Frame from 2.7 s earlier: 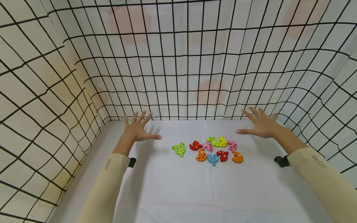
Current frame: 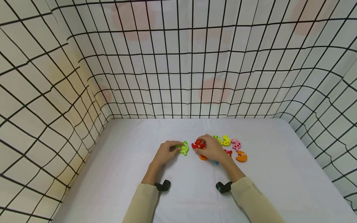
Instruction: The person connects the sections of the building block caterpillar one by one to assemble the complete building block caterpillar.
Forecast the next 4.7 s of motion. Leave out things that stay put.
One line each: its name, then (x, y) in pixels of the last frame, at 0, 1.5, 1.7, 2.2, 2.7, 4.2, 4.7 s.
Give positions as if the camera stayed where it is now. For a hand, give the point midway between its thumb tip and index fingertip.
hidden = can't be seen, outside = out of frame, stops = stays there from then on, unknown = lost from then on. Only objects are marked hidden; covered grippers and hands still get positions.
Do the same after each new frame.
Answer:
red caterpillar segment: (198, 145) (189, 153) stops
right hand: (199, 144) (189, 153) (189, 153) (189, 154) (189, 155) (205, 154) (205, 152)

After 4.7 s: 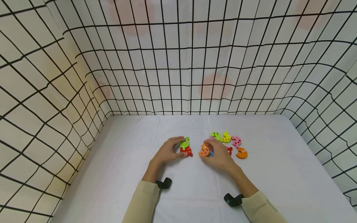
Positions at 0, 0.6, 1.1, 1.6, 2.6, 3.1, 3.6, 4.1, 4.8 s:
orange spotted caterpillar segment: (205, 151) (197, 154) (192, 154) (193, 154) (192, 156) stops
pink spotted caterpillar segment: (211, 142) (211, 142) (211, 142) (211, 142) (211, 142) (211, 143) (208, 144) stops
right hand: (205, 149) (197, 152) (193, 153) (193, 152) (203, 144) (213, 142) (209, 143) (208, 145) (207, 146)

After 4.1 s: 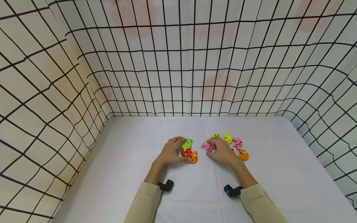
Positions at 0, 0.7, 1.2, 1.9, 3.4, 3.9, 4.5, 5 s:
pink spotted caterpillar segment: (207, 147) (206, 147) (204, 147) (197, 150) stops
right hand: (209, 146) (208, 148) (205, 148) (199, 151) (210, 143) (219, 137) stops

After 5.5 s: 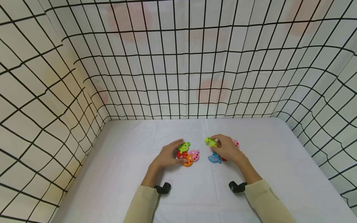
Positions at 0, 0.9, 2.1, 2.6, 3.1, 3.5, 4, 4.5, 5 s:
lime green caterpillar segment: (211, 142) (199, 148) (197, 148) stops
blue caterpillar segment: (215, 159) (215, 159) (215, 159) (215, 159) (215, 158) (215, 158) (215, 157) (213, 153) (207, 150)
right hand: (213, 144) (202, 149) (200, 148) (212, 148) (218, 156) (216, 158) (216, 156) (214, 152) (207, 149)

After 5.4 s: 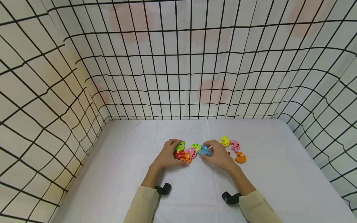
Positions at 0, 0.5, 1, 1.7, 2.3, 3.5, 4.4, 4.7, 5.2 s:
yellow spotted caterpillar segment: (225, 142) (225, 142) (225, 142) (225, 142) (225, 142) (225, 142) (225, 142) (223, 143) (219, 147)
right hand: (204, 150) (204, 152) (203, 153) (205, 151) (217, 144) (226, 141) (226, 142) (225, 143) (220, 147)

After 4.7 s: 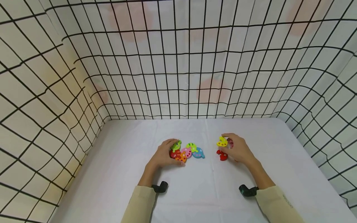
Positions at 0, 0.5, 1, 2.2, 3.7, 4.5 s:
yellow spotted caterpillar segment: (222, 142) (218, 146) (211, 148) (204, 155) stops
right hand: (223, 142) (219, 146) (211, 148) (205, 155) (211, 152) (223, 154)

